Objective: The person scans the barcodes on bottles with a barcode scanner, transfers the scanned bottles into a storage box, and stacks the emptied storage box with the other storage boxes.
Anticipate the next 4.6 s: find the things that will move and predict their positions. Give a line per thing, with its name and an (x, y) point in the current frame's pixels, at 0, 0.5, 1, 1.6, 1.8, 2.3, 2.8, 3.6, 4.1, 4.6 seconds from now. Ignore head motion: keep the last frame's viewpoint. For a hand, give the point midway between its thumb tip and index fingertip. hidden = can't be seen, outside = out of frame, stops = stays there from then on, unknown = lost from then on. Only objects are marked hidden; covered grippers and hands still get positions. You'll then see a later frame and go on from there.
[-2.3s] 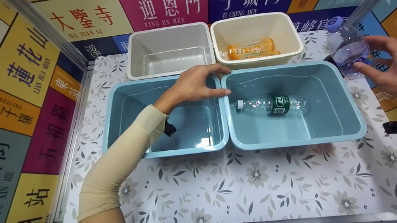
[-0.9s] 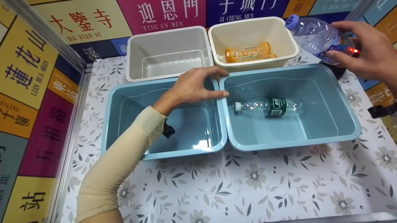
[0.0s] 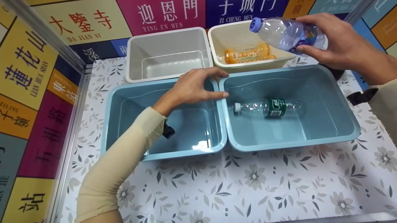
clear bottle with purple cap and label: (290, 35) (271, 33) (250, 34) (227, 30) (221, 30) (208, 31) (188, 35) (176, 37) (173, 39) (177, 67)
right hand: (303, 33) (285, 33) (266, 31) (241, 26) (235, 26) (221, 25) (199, 31) (186, 32) (182, 34) (186, 34)

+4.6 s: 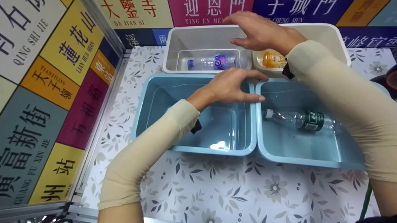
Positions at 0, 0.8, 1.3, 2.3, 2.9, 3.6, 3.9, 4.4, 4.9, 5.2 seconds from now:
right hand: (230, 31) (242, 33) (252, 41) (278, 58) (287, 67) (298, 77) (300, 81) (303, 85) (308, 88) (312, 90)

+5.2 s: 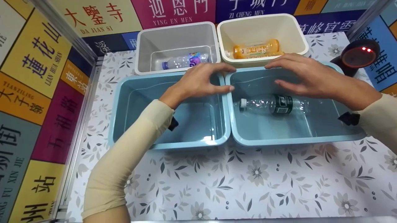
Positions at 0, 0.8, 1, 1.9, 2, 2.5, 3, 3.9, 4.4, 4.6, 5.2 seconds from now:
clear bottle with green label and white cap: (275, 104) (275, 104) (275, 104) (275, 104) (275, 104) (275, 105) (275, 106) (276, 102) (277, 99) (278, 96) (284, 90)
right hand: (275, 75) (279, 86) (280, 90) (277, 98) (276, 99) (278, 99) (279, 103) (279, 99) (281, 97) (283, 96) (289, 90)

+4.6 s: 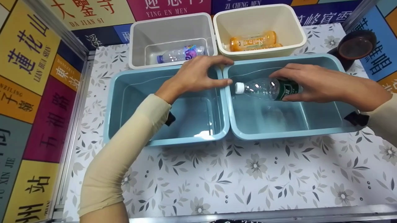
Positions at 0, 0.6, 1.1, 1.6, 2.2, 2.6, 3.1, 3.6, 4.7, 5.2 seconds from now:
clear bottle with green label and white cap: (277, 89) (283, 82) (291, 74) (304, 62) (322, 49) (333, 44) (339, 43) (350, 43) (355, 43) (354, 43)
right hand: (281, 88) (288, 82) (296, 75) (310, 61) (329, 47) (338, 41) (346, 39) (359, 37) (364, 42) (363, 41)

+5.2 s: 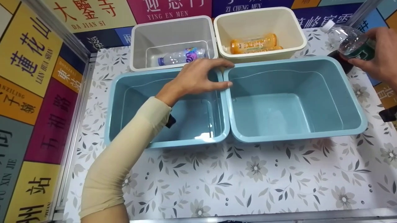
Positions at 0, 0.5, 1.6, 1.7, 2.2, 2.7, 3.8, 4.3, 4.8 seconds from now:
clear bottle with green label and white cap: (354, 46) (354, 45) (355, 38) (354, 36) (342, 30) (329, 28) (294, 29) (281, 29) (264, 30)
right hand: (364, 44) (363, 43) (365, 34) (363, 32) (354, 26) (337, 28) (302, 27) (288, 27) (271, 29)

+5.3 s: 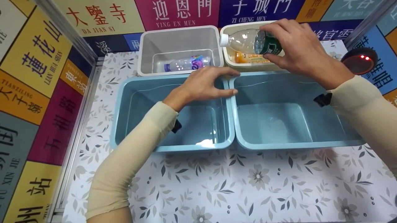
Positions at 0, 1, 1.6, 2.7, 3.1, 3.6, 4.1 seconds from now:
clear bottle with green label and white cap: (261, 42) (243, 41) (235, 40) (212, 40) (203, 42) (197, 45) (190, 47)
right hand: (267, 40) (250, 41) (241, 39) (220, 37) (210, 40) (202, 43) (196, 45)

